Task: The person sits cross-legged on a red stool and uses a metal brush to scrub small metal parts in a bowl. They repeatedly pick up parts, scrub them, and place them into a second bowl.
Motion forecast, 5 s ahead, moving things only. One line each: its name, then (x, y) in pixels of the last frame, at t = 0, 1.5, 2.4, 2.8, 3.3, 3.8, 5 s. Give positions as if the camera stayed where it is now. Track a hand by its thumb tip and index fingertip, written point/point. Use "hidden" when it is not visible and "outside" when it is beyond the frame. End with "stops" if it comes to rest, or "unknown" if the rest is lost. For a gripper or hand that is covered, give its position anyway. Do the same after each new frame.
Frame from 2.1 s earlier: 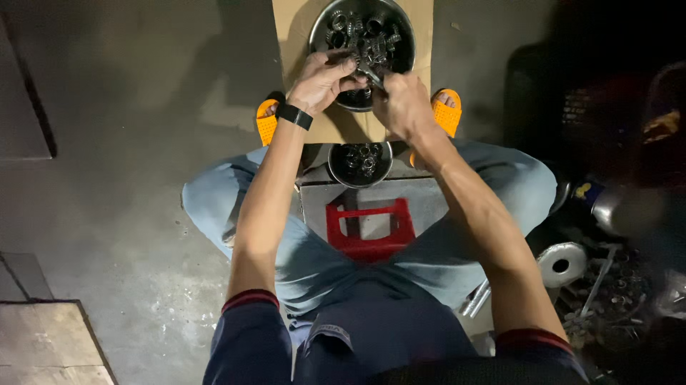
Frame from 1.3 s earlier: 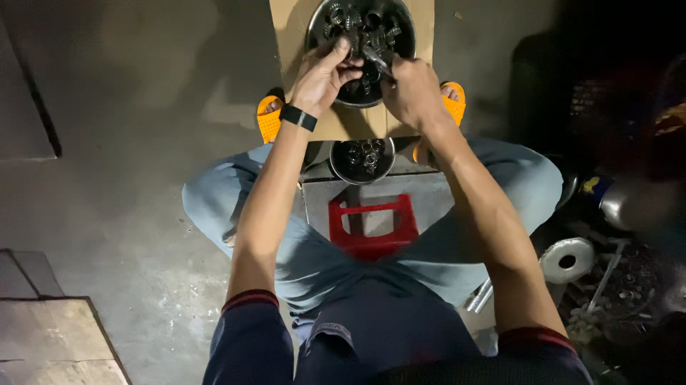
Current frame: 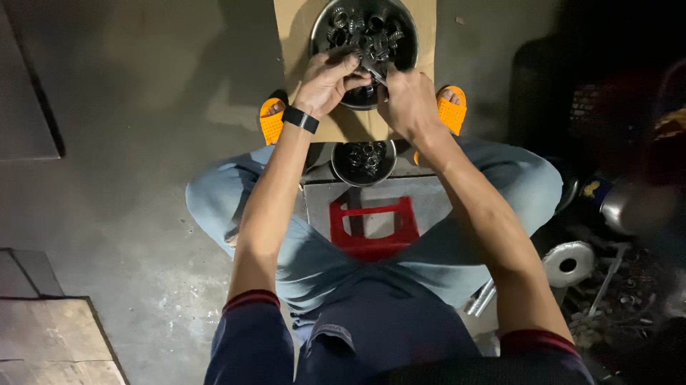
right hand: (388, 83)/(387, 84) (386, 86)/(376, 80) (383, 89)/(386, 100) (381, 87)/(380, 99) (386, 89)/(393, 98) (389, 84)/(385, 86) (398, 83)/(386, 89)

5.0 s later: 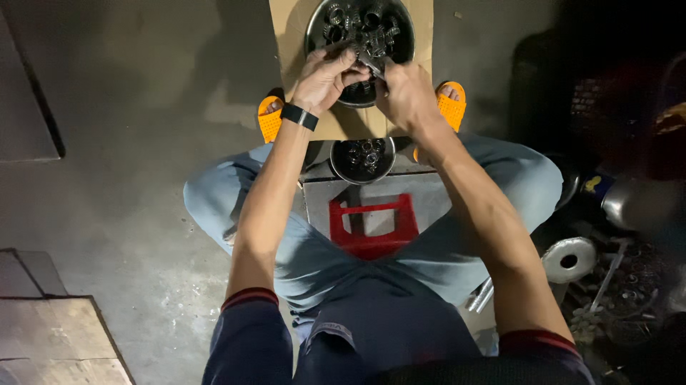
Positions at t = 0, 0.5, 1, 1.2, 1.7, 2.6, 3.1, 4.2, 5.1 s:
metal plier-like hand tool: (377, 71) (378, 71) (377, 74) (376, 72) (376, 73) (377, 75) (377, 75) (486, 47) (491, 61)
left hand: (352, 56)/(357, 52) (354, 57)/(363, 51) (353, 61)/(362, 47) (355, 58)/(358, 53) (358, 61)/(359, 53) (354, 61)/(359, 44) (353, 65)/(358, 46) (343, 38)/(350, 36) (361, 177)/(367, 165)
right hand: (393, 79)/(382, 85) (383, 82)/(386, 88) (380, 85)/(380, 92) (389, 82)/(386, 86) (392, 77)/(381, 90) (379, 86)/(386, 98) (378, 88)/(375, 96) (468, 62)/(464, 64) (439, 79)/(449, 88)

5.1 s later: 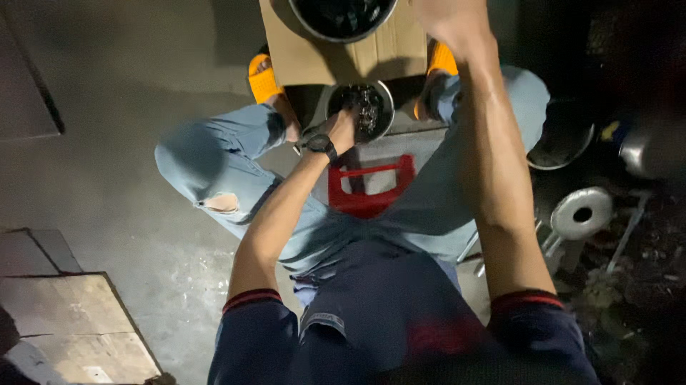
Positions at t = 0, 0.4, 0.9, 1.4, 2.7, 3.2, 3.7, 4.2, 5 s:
metal plier-like hand tool: outside outside outside outside (362, 4) (367, 12) (367, 4) stops
left hand: (356, 128)/(363, 114) (376, 78)/(375, 74) outside outside outside outside outside outside outside
right hand: outside/(442, 2) outside outside outside (367, 15)/(368, 14) (389, 20)/(383, 21) (372, 14)/(377, 24) (370, 16)/(374, 14) (368, 15)/(376, 9)

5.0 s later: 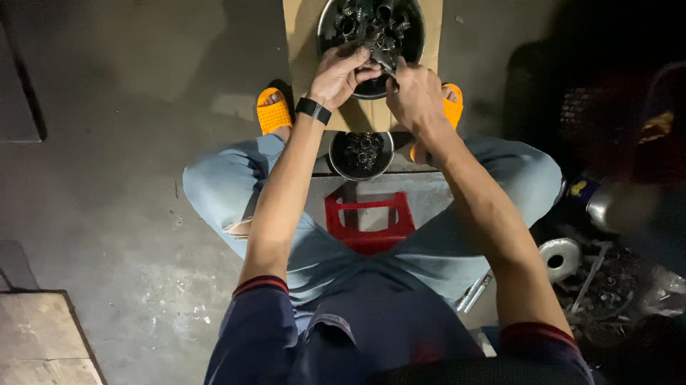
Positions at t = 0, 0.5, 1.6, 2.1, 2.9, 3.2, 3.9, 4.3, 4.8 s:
right hand: (392, 78)/(399, 75) (390, 79)/(398, 85) (394, 78)/(399, 82) (392, 77)/(396, 81) (388, 80)/(388, 88) (394, 80)/(398, 81) (397, 78)/(397, 78) (397, 78)/(398, 83) (394, 78)/(391, 91)

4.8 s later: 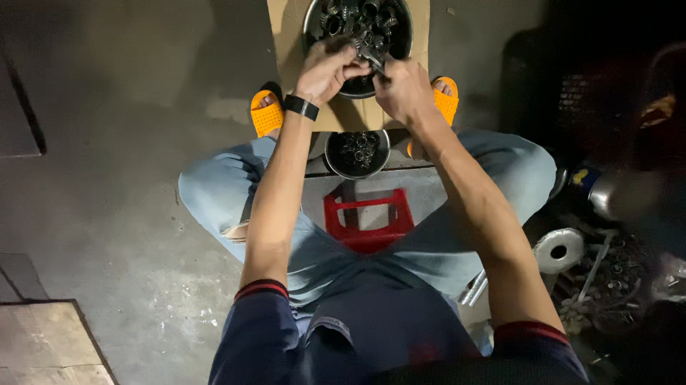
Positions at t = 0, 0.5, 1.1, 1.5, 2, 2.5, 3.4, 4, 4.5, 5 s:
right hand: (383, 75)/(381, 88) (379, 73)/(381, 81) (378, 80)/(383, 87) (381, 77)/(376, 78) (380, 75)/(382, 73) (384, 73)/(386, 77) (378, 77)/(379, 82) (379, 76)/(377, 82) (380, 78)/(378, 82) (382, 79)/(381, 76)

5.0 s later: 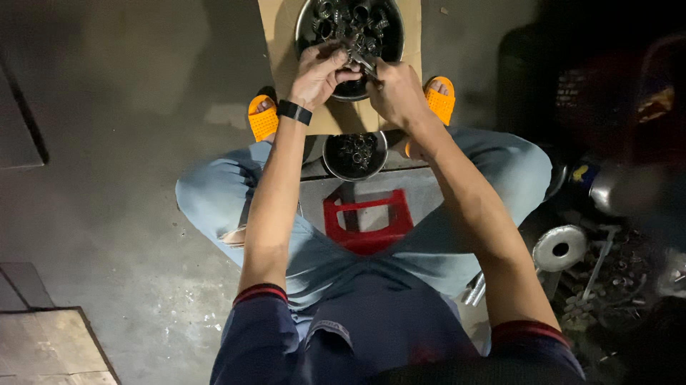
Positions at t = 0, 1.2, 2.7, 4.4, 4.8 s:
metal plier-like hand tool: (368, 66) (394, 57) (407, 45) hidden (490, 41)
small toothed metal ring: (347, 48) (338, 49) (334, 42) hidden hidden
left hand: (345, 56)/(352, 43) (343, 46)/(339, 42) (346, 38)/(341, 39) (369, 162)/(374, 146) (366, 79)/(367, 68)
right hand: (375, 81)/(374, 79) (399, 73)/(408, 76) (399, 55)/(395, 58) unknown

